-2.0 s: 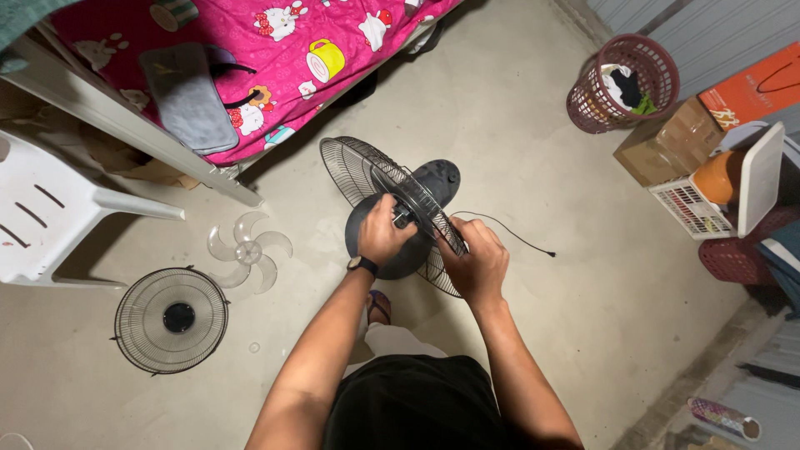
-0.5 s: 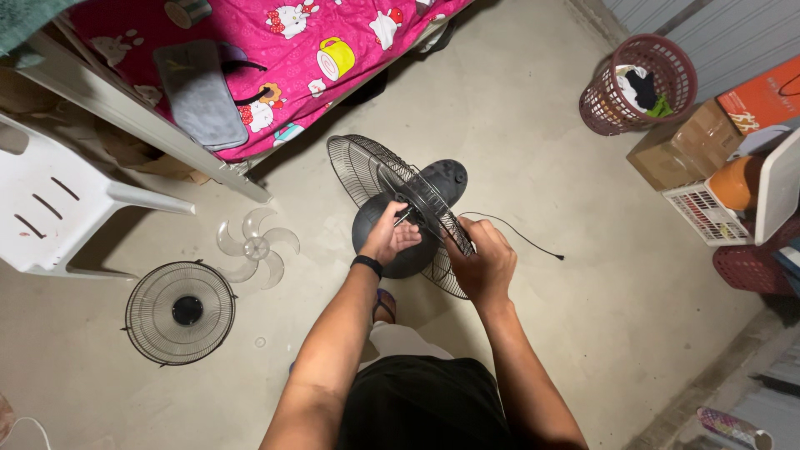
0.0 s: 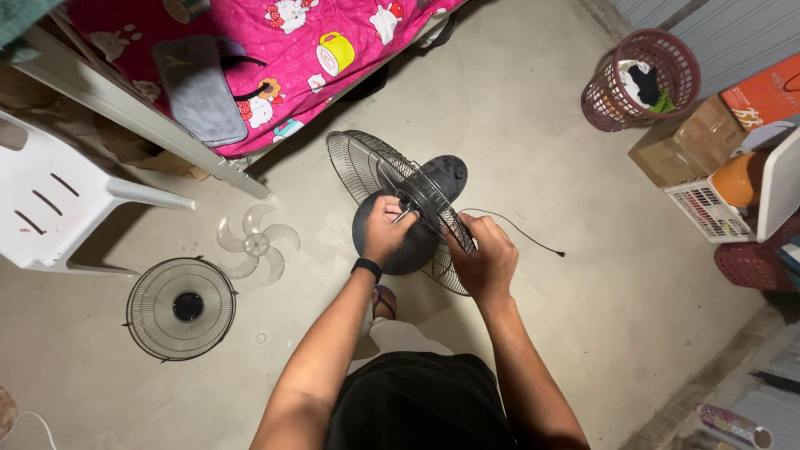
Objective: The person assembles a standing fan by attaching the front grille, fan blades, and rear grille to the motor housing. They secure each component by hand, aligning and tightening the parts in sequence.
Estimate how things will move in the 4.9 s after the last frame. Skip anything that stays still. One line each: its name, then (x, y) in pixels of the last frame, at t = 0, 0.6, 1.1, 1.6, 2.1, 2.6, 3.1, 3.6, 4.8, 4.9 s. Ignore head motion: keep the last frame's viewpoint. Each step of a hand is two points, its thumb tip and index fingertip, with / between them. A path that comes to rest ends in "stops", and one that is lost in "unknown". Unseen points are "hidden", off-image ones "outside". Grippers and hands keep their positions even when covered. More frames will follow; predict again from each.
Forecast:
left hand: (414, 211)/(402, 204) (407, 205)/(405, 209) (404, 201)/(405, 214) (400, 200)/(405, 210) (406, 201)/(405, 209) (401, 199)/(412, 215) (412, 209)/(405, 209) (400, 199)/(413, 214) (409, 205)/(406, 206) (407, 204)/(406, 207)

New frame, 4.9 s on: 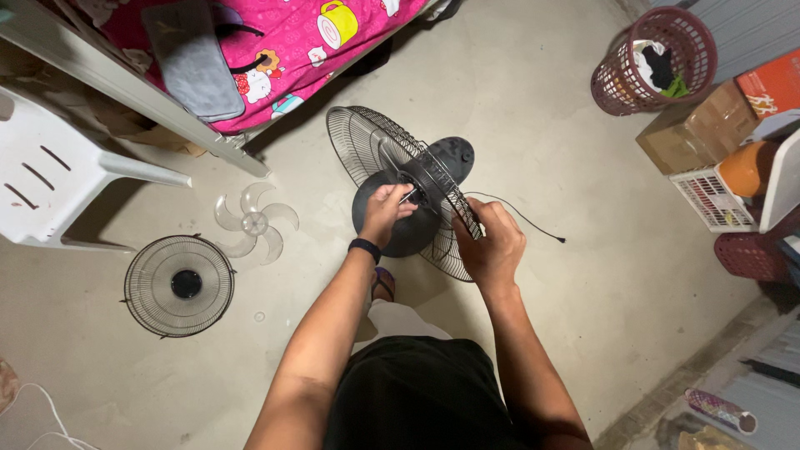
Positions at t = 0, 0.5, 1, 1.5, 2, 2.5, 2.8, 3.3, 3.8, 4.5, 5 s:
black wire rear fan grille: (408, 188) (406, 189) (406, 188) (408, 188) (411, 187) (432, 189) stops
black hexagonal lock nut: (412, 193) (409, 194) (409, 192) (407, 196) (386, 211) (345, 237) (298, 281) (187, 395) (186, 359) (215, 275) hidden
left hand: (407, 186)/(406, 188) (393, 183)/(407, 201) (397, 183)/(403, 193) (395, 188)/(397, 197) (382, 196)/(386, 200) (357, 210)/(373, 215) (329, 235)/(346, 237) (252, 320)/(267, 310) (240, 336)/(244, 334) (245, 264)/(246, 262) (246, 249)/(250, 254)
right hand: (456, 216)/(469, 200) (455, 216)/(468, 201) (455, 215)/(467, 200) (455, 214)/(468, 201) (448, 214)/(465, 203) (432, 232)/(460, 208) (399, 271)/(428, 252) (265, 392)/(262, 366) (271, 374)/(273, 349) (315, 320)/(317, 306) (313, 314)/(318, 302)

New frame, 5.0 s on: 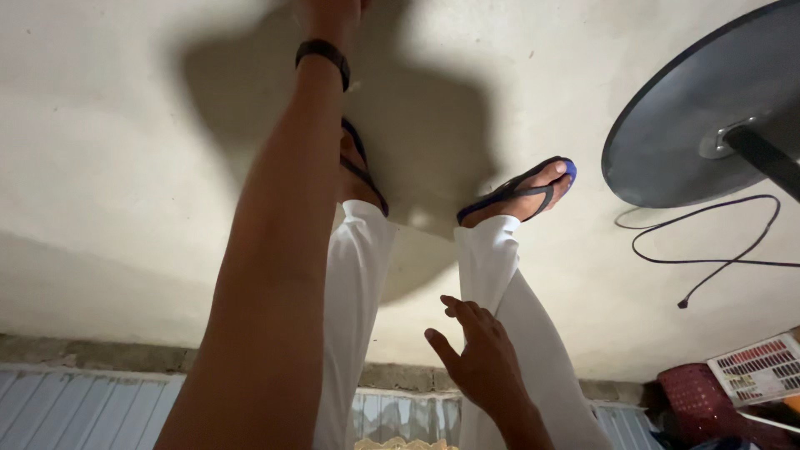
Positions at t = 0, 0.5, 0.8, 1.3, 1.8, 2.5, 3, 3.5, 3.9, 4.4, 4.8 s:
left hand: outside outside (355, 11)/(351, 28) (318, 295)/(303, 283) outside/(537, 441) unknown
right hand: (431, 333)/(446, 300) (429, 335)/(442, 300) (428, 351)/(442, 316) outside/(571, 421) unknown

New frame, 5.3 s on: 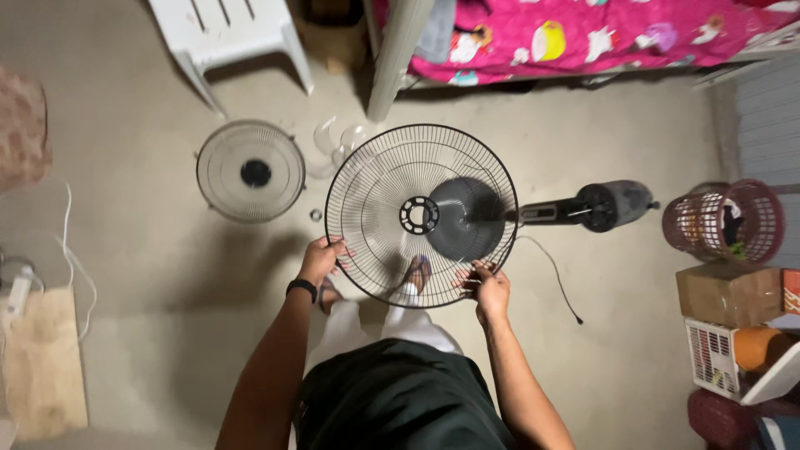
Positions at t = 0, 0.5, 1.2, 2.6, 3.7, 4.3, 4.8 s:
black wire rear fan grille: (420, 215) (384, 252) (388, 242) (413, 217) (384, 256) stops
left hand: (342, 241)/(345, 243) (325, 288)/(328, 289) (346, 274)/(347, 274) (378, 248)/(376, 241) (361, 293)/(355, 290) (293, 319)/(291, 318) (271, 302)/(263, 304)
right hand: (479, 268)/(474, 263) (441, 275)/(439, 275) (436, 280)/(435, 273) (446, 254)/(447, 244) (442, 266)/(439, 259) (441, 271)/(437, 268) (470, 268)/(466, 263)

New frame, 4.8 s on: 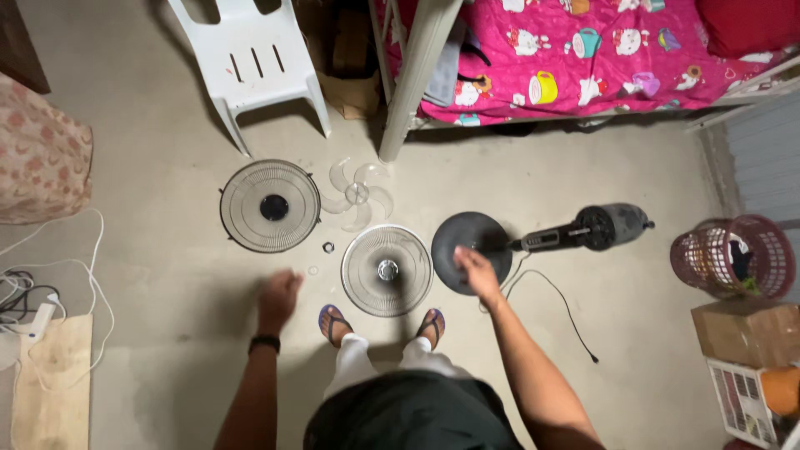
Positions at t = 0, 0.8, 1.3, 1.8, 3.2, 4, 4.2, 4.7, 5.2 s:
left hand: (302, 275)/(293, 279) (283, 189)/(304, 181) (347, 178)/(369, 183) (424, 190)/(436, 206) (343, 297)/(337, 309) (349, 298)/(341, 309) (352, 304)/(344, 314) (352, 308)/(342, 320) (352, 309)/(343, 322)
right hand: (459, 251)/(456, 251) (498, 237)/(493, 225) (536, 247)/(558, 234) (624, 231)/(653, 226) (645, 218)/(651, 218) stops

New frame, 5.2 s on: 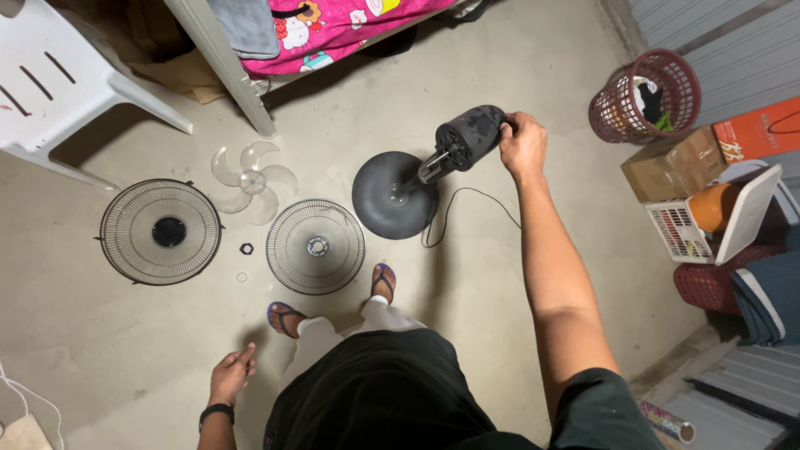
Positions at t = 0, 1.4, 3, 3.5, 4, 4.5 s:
black wire rear fan grille: (316, 246) (316, 246) (316, 246) (316, 246) (343, 230) (337, 229)
left hand: (254, 342)/(255, 354) (255, 341)/(255, 357) (295, 305)/(294, 307) (293, 257)/(288, 259) unknown
right hand: (506, 124)/(507, 117) (488, 189)/(494, 180) (369, 266)/(362, 261) (373, 233)/(372, 229) (382, 199)/(380, 196) (377, 205)/(379, 200)

